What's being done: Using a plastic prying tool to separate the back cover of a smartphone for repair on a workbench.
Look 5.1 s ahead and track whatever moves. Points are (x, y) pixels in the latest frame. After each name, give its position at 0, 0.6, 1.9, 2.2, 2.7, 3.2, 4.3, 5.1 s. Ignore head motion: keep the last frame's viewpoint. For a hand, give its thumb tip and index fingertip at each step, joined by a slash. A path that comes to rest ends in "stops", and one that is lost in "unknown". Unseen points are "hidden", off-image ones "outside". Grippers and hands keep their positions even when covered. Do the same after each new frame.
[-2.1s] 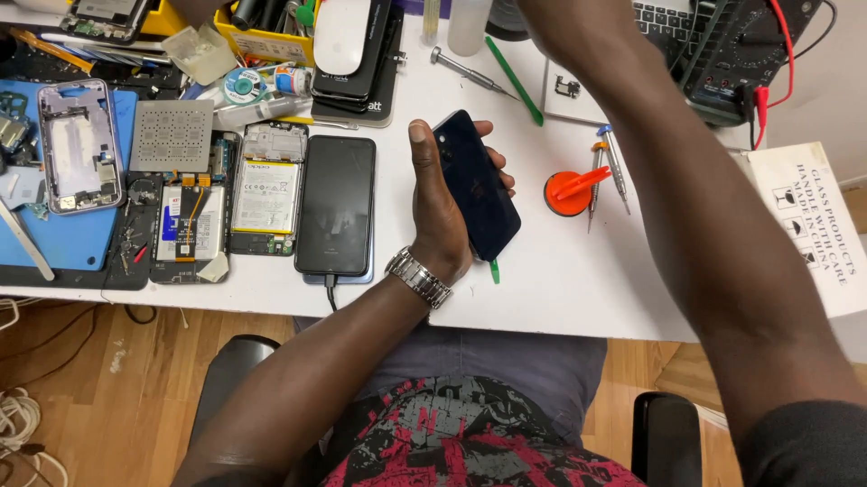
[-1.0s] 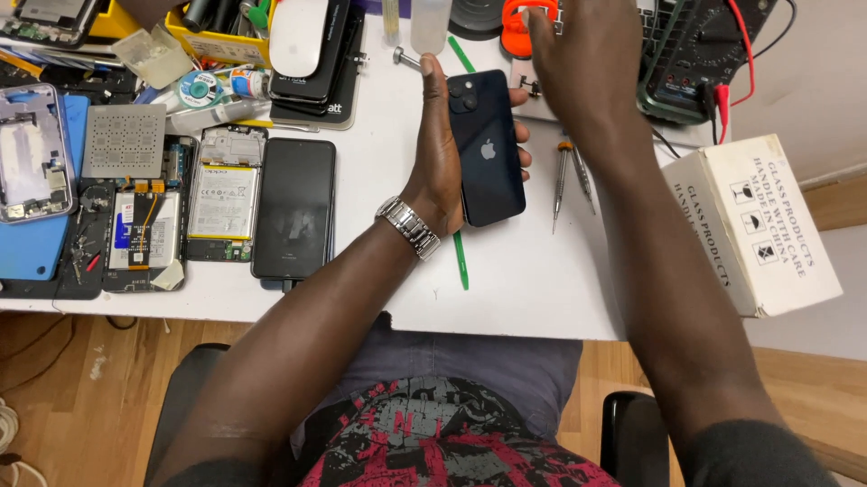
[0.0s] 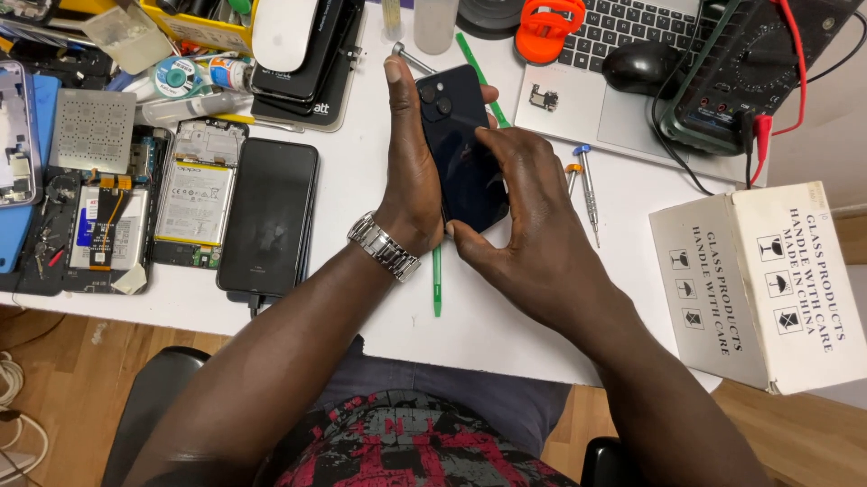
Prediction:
left hand: (385, 68)/(472, 64) (387, 64)/(500, 102) (384, 65)/(493, 107) (374, 68)/(486, 105) (376, 71)/(483, 101) (381, 64)/(493, 103) (379, 63)/(493, 103) (379, 68)/(428, 40)
right hand: (456, 228)/(476, 133) (452, 226)/(482, 130) (448, 224)/(476, 142) (433, 231)/(471, 148) (431, 234)/(469, 151) (447, 228)/(474, 146) (444, 222)/(479, 137) (444, 224)/(476, 135)

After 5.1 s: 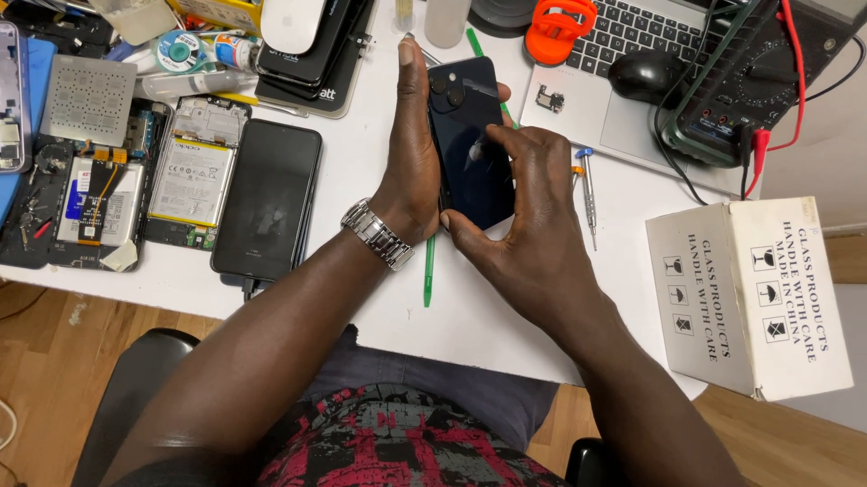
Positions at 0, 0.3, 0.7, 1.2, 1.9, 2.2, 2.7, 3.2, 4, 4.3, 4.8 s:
dark blue iPhone: (471, 143) (471, 143) (467, 149) (464, 187) (452, 276) (465, 241) (465, 204) (459, 197) (454, 206) (452, 210) (444, 212)
left hand: (397, 52)/(443, 30) (396, 61)/(412, 37) (395, 47)/(502, 96) (421, 50)/(542, 140) (455, 146)/(532, 263) (459, 160)/(509, 146) (463, 255)/(480, 154) (450, 250)/(456, 161) (441, 259)/(442, 169) (448, 264)/(439, 177) (450, 268)/(433, 184)
right hand: (449, 216)/(488, 128) (444, 219)/(484, 130) (456, 194)/(503, 121) (528, 139)/(513, 117) (521, 278)/(478, 157) (519, 256)/(497, 142) (490, 231)/(498, 130) (482, 230)/(495, 116) (478, 243)/(483, 129) (473, 252)/(486, 142) (463, 258)/(480, 154)

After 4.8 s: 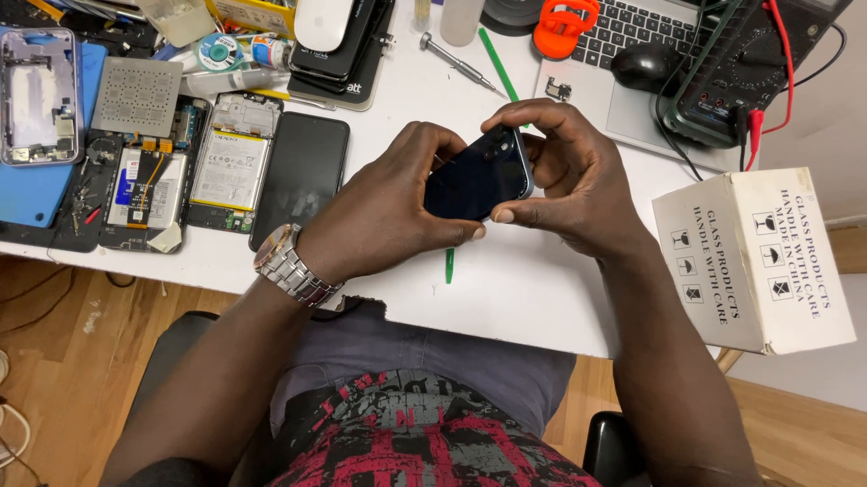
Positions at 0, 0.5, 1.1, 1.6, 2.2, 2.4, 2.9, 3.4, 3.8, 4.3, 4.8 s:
dark blue iPhone: (474, 179) (468, 179) (488, 195) (496, 204) (497, 204) (498, 208) (496, 207) (498, 205) stops
left hand: (480, 232)/(461, 158) (462, 232)/(456, 154) (490, 252)/(467, 167) (492, 255)/(477, 177) (486, 254)/(476, 177) (482, 255)/(481, 179) (493, 256)/(486, 177) (501, 256)/(495, 173) (493, 252)/(497, 166) (493, 253)/(488, 171) (498, 252)/(492, 161)
right hand: (494, 218)/(508, 122) (495, 219)/(504, 118) (499, 244)/(527, 142) (506, 257)/(530, 158) (504, 258)/(521, 146) (503, 260)/(523, 156) (503, 255)/(525, 160) (502, 251)/(531, 157) (510, 247)/(534, 149) stops

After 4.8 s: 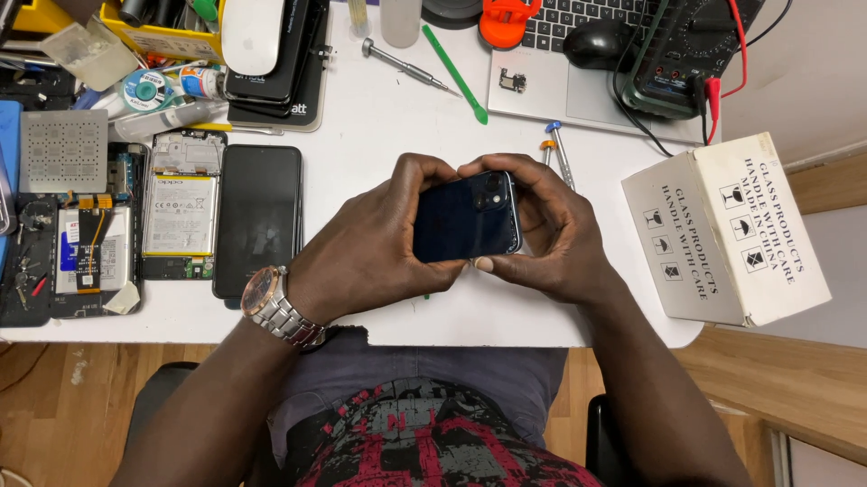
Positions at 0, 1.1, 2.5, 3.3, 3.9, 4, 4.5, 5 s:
dark blue iPhone: (461, 218) (427, 194) (442, 210) (441, 210) (439, 210) (444, 211) (449, 219) (450, 224)
green plastic pry tool: (427, 296) (421, 289) (547, 148) (582, 160) (605, 129) (609, 145) (598, 174) (571, 178)
left hand: (466, 271)/(447, 177) (453, 241)/(417, 146) (470, 254)/(442, 166) (469, 260)/(450, 164) (468, 258)/(450, 163) (471, 257)/(446, 164) (468, 253)/(448, 166) (468, 256)/(451, 173)
right hand: (476, 267)/(485, 162) (478, 236)/(490, 267) (489, 163)/(507, 150) (617, 172)/(567, 121) (584, 152)/(746, 47) (603, 164)/(595, 135) (549, 166)/(545, 177) (521, 175)/(515, 180)

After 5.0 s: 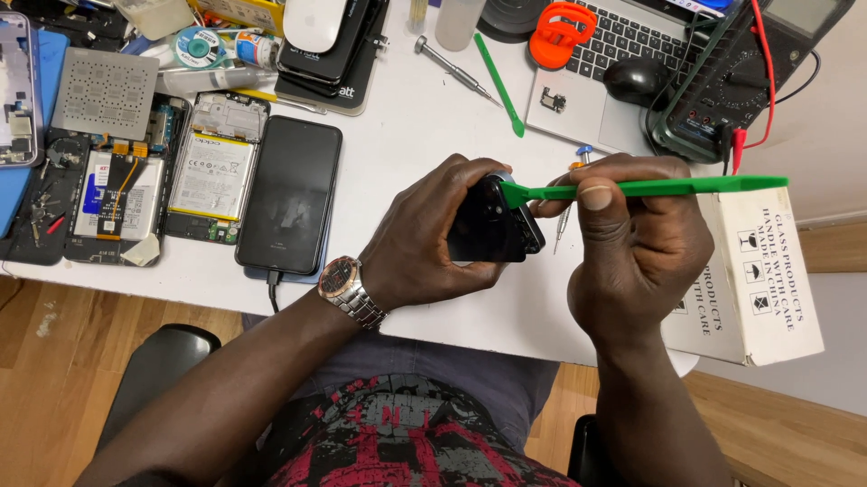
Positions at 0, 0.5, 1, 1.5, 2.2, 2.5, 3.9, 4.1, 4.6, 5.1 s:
dark blue iPhone: (493, 221) (495, 221) (493, 218) (475, 178) (462, 188) (462, 190) (459, 177) (448, 178) (451, 172) (462, 180)
green plastic pry tool: (642, 188) (637, 189) (630, 197) (645, 199) (521, 204) (518, 204) (544, 198) (528, 207) (503, 213) (509, 208)
left hand: (503, 254)/(506, 171) (506, 257)/(511, 169) (513, 263)/(483, 167) (506, 226)/(456, 140) (464, 146)/(445, 128) (457, 144)/(445, 132) (442, 120)/(438, 113) (407, 120)/(446, 114) (413, 138)/(439, 91) (431, 141)/(454, 94)
right hand: (593, 179)/(578, 184) (594, 182)/(579, 186) (585, 177)/(581, 182) (618, 184)/(604, 158) (469, 230)/(483, 186) (468, 230)/(485, 184) (518, 198)/(513, 178) (507, 207)/(497, 182) (438, 251)/(477, 179) (453, 252)/(480, 174)

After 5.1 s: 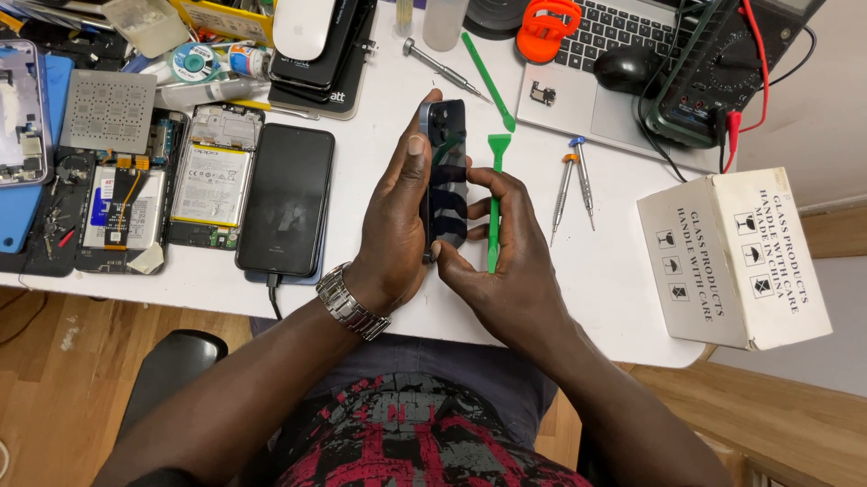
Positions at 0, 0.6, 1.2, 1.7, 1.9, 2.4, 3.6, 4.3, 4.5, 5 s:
dark blue iPhone: (446, 177) (431, 191) (434, 192) (430, 190) (427, 184) (431, 191) (433, 192) (441, 196) stops
green plastic pry tool: (494, 203) (484, 212) (501, 225) (479, 265) (489, 268) (483, 254) (514, 241) (499, 256) (493, 255) (505, 242)
left hand: (410, 141)/(435, 95) (411, 130)/(454, 153) (428, 140)/(424, 128) (424, 139)/(414, 124) (419, 130)/(411, 114) (431, 133)/(416, 116) (434, 137)/(419, 120) (430, 148)/(406, 110) stops
right hand: (442, 248)/(464, 171) (455, 250)/(452, 184) (493, 246)/(480, 214) (476, 260)/(453, 262) (478, 266)/(461, 260) (479, 254)/(447, 246) (505, 246)/(486, 236) (475, 253)/(475, 248) (464, 256)/(465, 245) (485, 242)/(482, 236)

